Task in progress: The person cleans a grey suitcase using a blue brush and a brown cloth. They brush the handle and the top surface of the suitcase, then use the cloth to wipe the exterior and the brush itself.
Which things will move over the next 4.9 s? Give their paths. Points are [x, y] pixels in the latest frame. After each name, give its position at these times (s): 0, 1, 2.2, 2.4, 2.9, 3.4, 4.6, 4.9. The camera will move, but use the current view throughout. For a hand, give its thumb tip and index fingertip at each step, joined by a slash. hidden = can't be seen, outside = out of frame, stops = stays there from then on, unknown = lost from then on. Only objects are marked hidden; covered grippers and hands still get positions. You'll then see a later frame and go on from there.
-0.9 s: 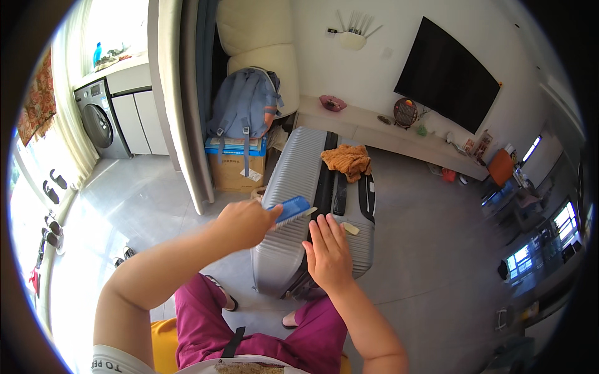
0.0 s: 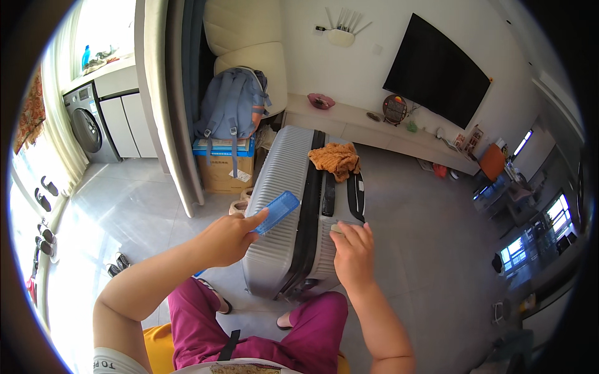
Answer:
blue brush: [271, 216] [266, 207] [269, 219] [274, 207] [279, 227] [265, 237] [286, 231] [306, 229]
left hand: [256, 234]/[266, 208] [251, 222]/[259, 201] [250, 240]/[261, 215] [260, 231]/[269, 206] [258, 243]/[267, 221] [243, 255]/[257, 232] [263, 239]/[280, 229] [285, 241]/[300, 227]
right hand: [337, 241]/[333, 231] [342, 234]/[345, 211] [344, 235]/[345, 206] [342, 231]/[342, 202] [344, 231]/[345, 202] [345, 233]/[345, 204] [365, 222]/[363, 198] [380, 217]/[391, 198]

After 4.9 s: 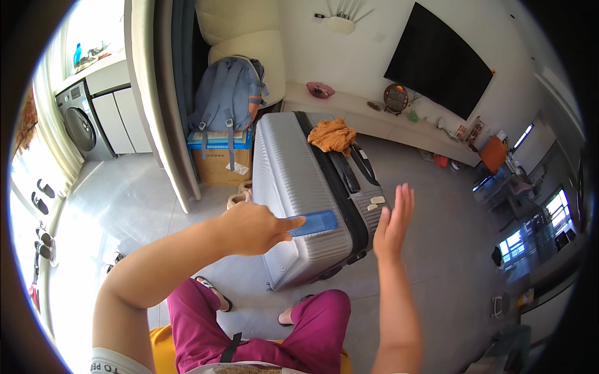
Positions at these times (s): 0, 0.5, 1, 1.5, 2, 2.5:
blue brush: [307, 223] [353, 226] [390, 217] [372, 233] [379, 203] [370, 177]
grey ribbed suitcase: [316, 196] [327, 190] [325, 189] [295, 202] [291, 193] [286, 181]
left hand: [284, 238]/[300, 222] [319, 275]/[330, 245] [316, 200]/[300, 167] [304, 257]/[289, 214] [327, 226]/[306, 194] [319, 219]/[300, 192]
right hand: [388, 208]/[399, 187] [339, 244]/[349, 235] [380, 225]/[403, 209] [378, 256]/[384, 227] [381, 216]/[387, 200] [376, 189]/[377, 172]

